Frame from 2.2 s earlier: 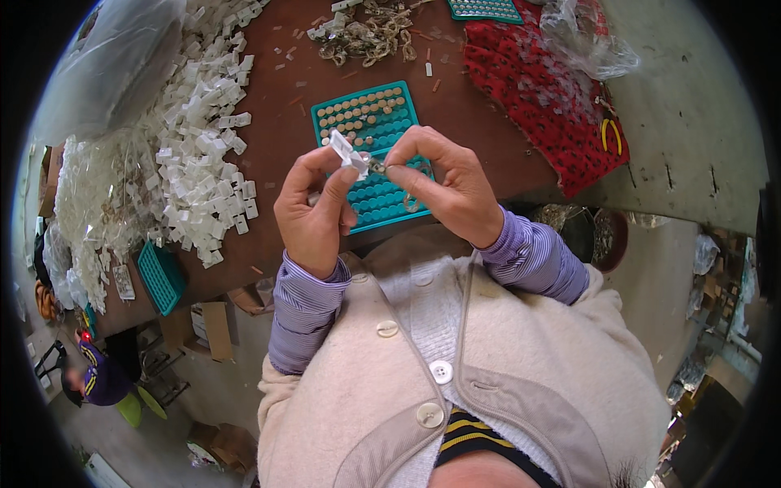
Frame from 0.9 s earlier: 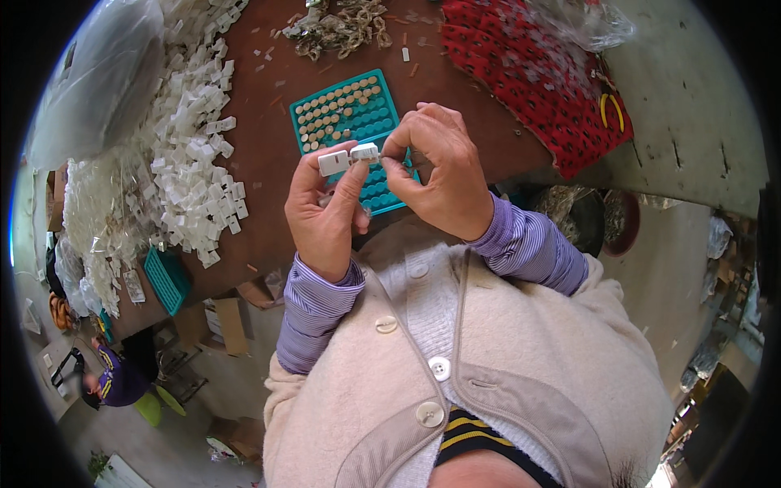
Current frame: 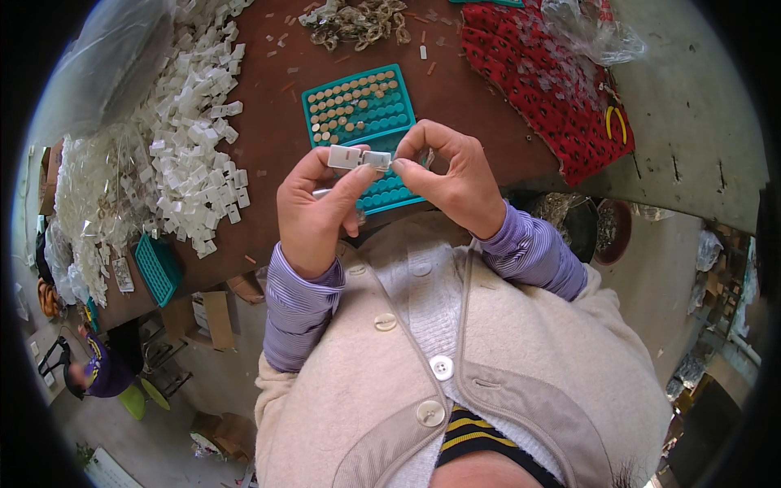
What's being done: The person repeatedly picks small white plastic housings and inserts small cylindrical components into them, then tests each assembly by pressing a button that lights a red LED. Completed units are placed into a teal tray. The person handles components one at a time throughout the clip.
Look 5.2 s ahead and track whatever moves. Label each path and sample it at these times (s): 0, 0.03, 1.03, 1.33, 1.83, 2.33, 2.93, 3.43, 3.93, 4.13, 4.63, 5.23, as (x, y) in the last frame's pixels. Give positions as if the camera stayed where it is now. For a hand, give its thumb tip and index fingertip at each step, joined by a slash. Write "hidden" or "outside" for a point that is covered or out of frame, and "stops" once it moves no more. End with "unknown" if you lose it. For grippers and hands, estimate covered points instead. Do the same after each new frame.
white plastic hinged housing: (360, 159) (358, 158) (304, 132) (316, 134) (352, 134) (321, 140) (328, 144) (391, 136) (387, 150) (391, 141) (431, 106) (432, 120)
coiled LED wire string: (426, 157) (425, 158) (341, 162) (343, 167) (367, 168) (343, 187) (359, 180) (401, 183) (401, 189) (407, 173) (457, 129) (438, 138)
left hand: (365, 167)/(364, 153) (362, 165)/(364, 154) (293, 152)/(306, 133) (300, 155)/(316, 135) (350, 165)/(346, 138) (317, 165)/(325, 150) (340, 170)/(337, 150) (389, 162)/(391, 144) (377, 160)/(391, 146) (378, 153)/(383, 138) (424, 107)/(431, 105) (436, 139)/(428, 117)
right hand: (400, 172)/(407, 169) (399, 171)/(405, 168) (364, 128)/(368, 115) (367, 129)/(365, 121) (366, 153)/(366, 143) (356, 148)/(348, 138) (343, 155)/(345, 147) (401, 148)/(398, 139) (406, 135)/(411, 128) (410, 147)/(418, 132) (505, 111)/(513, 106) (451, 129)/(456, 122)

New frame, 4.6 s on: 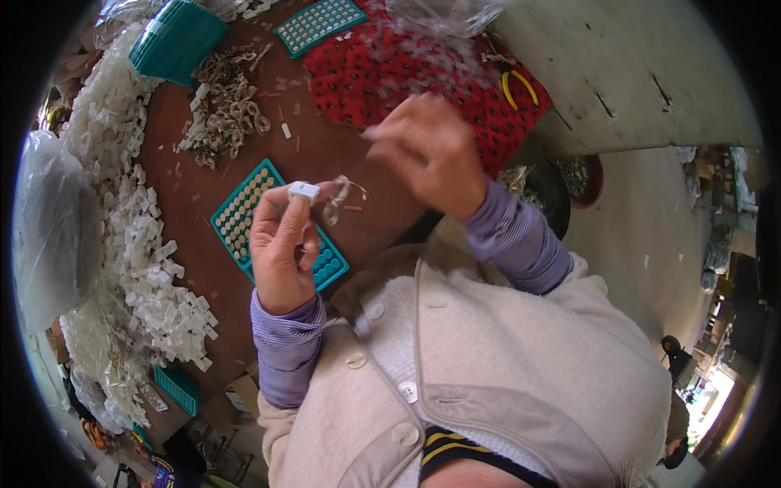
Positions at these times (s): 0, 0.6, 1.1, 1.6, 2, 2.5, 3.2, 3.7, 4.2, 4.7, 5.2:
white plastic hinged housing: (304, 192) (306, 210) (303, 232) (290, 237) (229, 240) (239, 251) (254, 268) (269, 276) (270, 290) (259, 300) (248, 312)
coiled LED wire string: (337, 199) (318, 224) (324, 261) (303, 270) (251, 268) (257, 292) hidden hidden hidden hidden hidden
coiled LED wire string: hidden hidden hidden hidden hidden (310, 130) (312, 207) (300, 239) (293, 260) (265, 286) (264, 258)
white plastic hinged housing: hidden hidden hidden hidden hidden hidden hidden hidden hidden (201, 298) (254, 262)
coiled LED wire string: hidden hidden hidden hidden hidden (281, 166) (299, 158) stops
left hand: (298, 197)/(304, 189) (316, 227)/(302, 207) (292, 243)/(305, 223) (281, 246)/(289, 226) (208, 237)/(236, 229) (236, 236)/(247, 231) (278, 233)/(267, 227) (299, 252)/(286, 242) (293, 271)/(282, 248) (213, 308)/(204, 308) (261, 279)/(238, 267)
right hand: (378, 153)/(382, 145) (325, 211)/(324, 204) (324, 236)/(324, 235) (308, 238)/(301, 239) (247, 169)/(246, 157) (315, 132)/(316, 125) (309, 194)/(307, 195) (314, 232)/(313, 234) (304, 255)/(298, 252) (274, 281)/(270, 278) (278, 265)/(278, 263)

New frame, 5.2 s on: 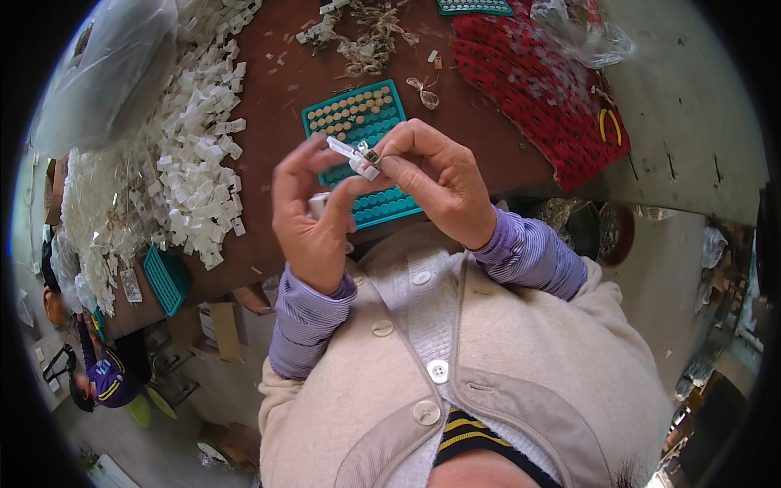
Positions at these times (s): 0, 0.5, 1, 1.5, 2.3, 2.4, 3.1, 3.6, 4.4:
white plastic hinged housing: (318, 205) (306, 216) (319, 214) (332, 208) hidden hidden hidden hidden hidden
coiled LED wire string: hidden hidden hidden (354, 256) (320, 243) (322, 244) (350, 250) (314, 243) (348, 239)
coiled LED wire string: (371, 155) (398, 223) hidden hidden (340, 196) (343, 197) (372, 209) (325, 204) (358, 214)
white plastic hinged housing: (353, 157) (341, 179) (348, 177) (350, 170) (304, 158) (305, 158) (355, 155) (301, 158) (360, 151)
left hand: (352, 176)/(331, 156) (345, 203)/(330, 178) (359, 202)/(342, 188) (357, 186)/(355, 185) (296, 176)/(307, 157) (298, 176)/(308, 157) (355, 186)/(352, 163) (302, 177)/(307, 164) (359, 176)/(358, 160)
right hand: (382, 168)/(382, 166) (368, 189)/(373, 194) (377, 204)/(380, 199) (380, 190)/(383, 184) (348, 143)/(343, 135) (347, 143)/(343, 135) (362, 180)/(352, 168) (336, 143)/(328, 135) (376, 172)/(369, 160)

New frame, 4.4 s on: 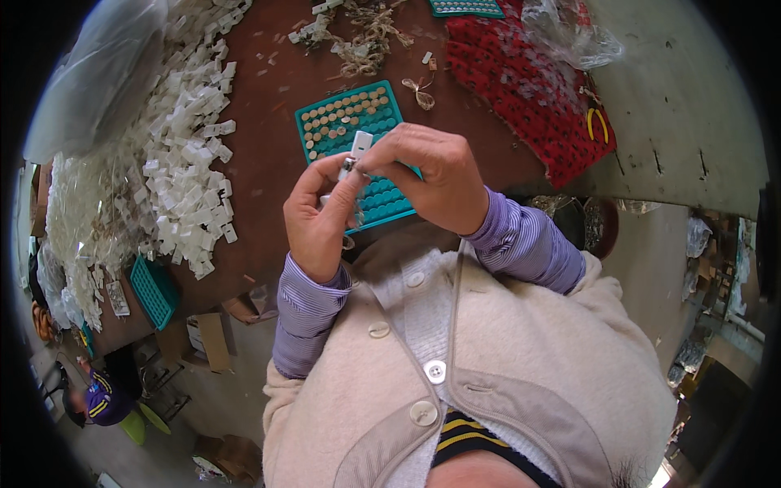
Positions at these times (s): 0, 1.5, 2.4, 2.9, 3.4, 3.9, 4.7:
white plastic hinged housing: hidden hidden hidden (400, 163) (371, 165) (341, 167) hidden
coiled LED wire string: (347, 242) (400, 200) (398, 227) (413, 206) (371, 204) hidden hidden
coiled LED wire string: (355, 216) (450, 141) (421, 189) (385, 193) (352, 178) hidden hidden
white plastic hinged housing: (356, 152) (422, 123) (431, 147) (398, 141) hidden hidden hidden
coiled LED wire string: (420, 94) (420, 94) (420, 94) (420, 94) (430, 91) (427, 180) (347, 173)
left hand: (356, 177)/(354, 161) (416, 127)/(419, 117) (419, 148)/(432, 140) (378, 116)/(418, 131) (354, 117)/(362, 145) (383, 149)/(378, 134) (226, 133)/(222, 121)
right hand: (374, 173)/(369, 160) (515, 78)/(522, 75) (458, 154)/(466, 149) (517, 88)/(521, 79) (422, 71)/(436, 64) (406, 156)/(399, 138) (369, 175)/(368, 171)

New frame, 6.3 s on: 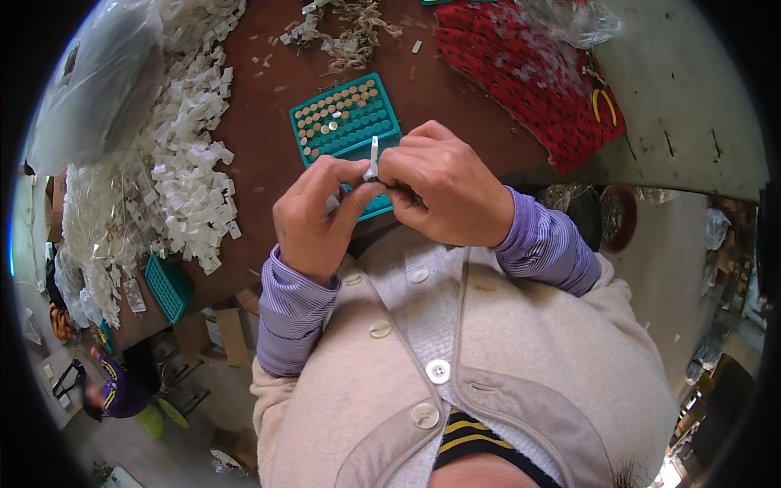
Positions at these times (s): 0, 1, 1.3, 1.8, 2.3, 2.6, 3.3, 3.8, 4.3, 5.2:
coiled LED wire string: hidden (355, 241) (362, 238) (331, 216) (332, 222) (347, 216) (324, 219) hidden hidden (424, 202)
coiled LED wire string: hidden (341, 222) (331, 214) (315, 201) (318, 203) hidden hidden hidden hidden (418, 173)
coiled LED wire string: hidden hidden (385, 195) (328, 176) (334, 173) (355, 167) (315, 186) (348, 190) hidden hidden
white plastic hinged housing: (372, 161) (352, 159) (371, 150) (310, 130) (310, 135) (337, 133) (307, 144) (343, 142) (369, 145) (444, 118)
left hand: (373, 183)/(361, 167) (352, 166)/(360, 166) (370, 177)/(368, 169) (308, 154)/(317, 143) (307, 156)/(314, 138) (339, 159)/(333, 136) (305, 161)/(315, 148) (352, 164)/(346, 146) (362, 156)/(368, 144) (430, 118)/(440, 125)
right hand: (391, 189)/(396, 182) (386, 170)/(392, 164) (386, 181)/(387, 175) (363, 113)/(358, 104) (358, 116)/(352, 110) (358, 143)/(362, 134) (351, 110)/(340, 103) (351, 151)/(354, 136) (386, 145)/(379, 120) (452, 137)/(466, 126)

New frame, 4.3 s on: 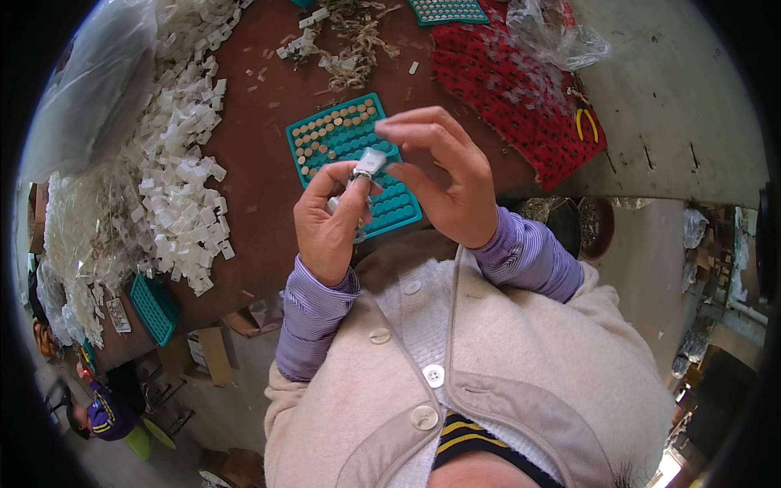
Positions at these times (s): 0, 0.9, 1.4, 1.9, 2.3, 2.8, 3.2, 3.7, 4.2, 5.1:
coiled LED wire string: hidden (423, 222) (404, 198) (418, 231) (401, 246) (402, 244) (404, 246) (373, 209) (372, 223) (367, 249)
coiled LED wire string: hidden (417, 194) (394, 180) (420, 209) (395, 229) (377, 219) (363, 211) (345, 201) (349, 207) hidden
coiled LED wire string: hidden hidden (444, 137) (479, 177) (454, 187) (424, 215) (425, 222) (352, 187) (352, 198) hidden
white plastic hinged housing: (369, 166) (442, 141) (417, 125) (451, 155) (423, 165) (424, 174) (426, 181) (331, 156) (329, 165) (324, 219)
coiled LED wire string: hidden hidden hidden hidden hidden hidden hidden hidden (428, 72) (419, 156)
left hand: (363, 177)/(367, 165) (429, 140)/(437, 147) (411, 128)/(414, 117) (447, 160)/(448, 141) (417, 172)/(421, 149) (413, 178)/(419, 172) (414, 184)/(419, 182) (299, 132)/(356, 144) (359, 149)/(368, 147) (370, 189)/(362, 177)
right hand: (390, 167)/(386, 143) (450, 159)/(465, 149) (493, 99)/(496, 95) (470, 142)/(469, 132) (451, 166)/(455, 155) (441, 176)/(444, 174) (443, 177)/(440, 175) (416, 60)/(418, 51) (430, 73)/(440, 62) (413, 182)/(414, 158)

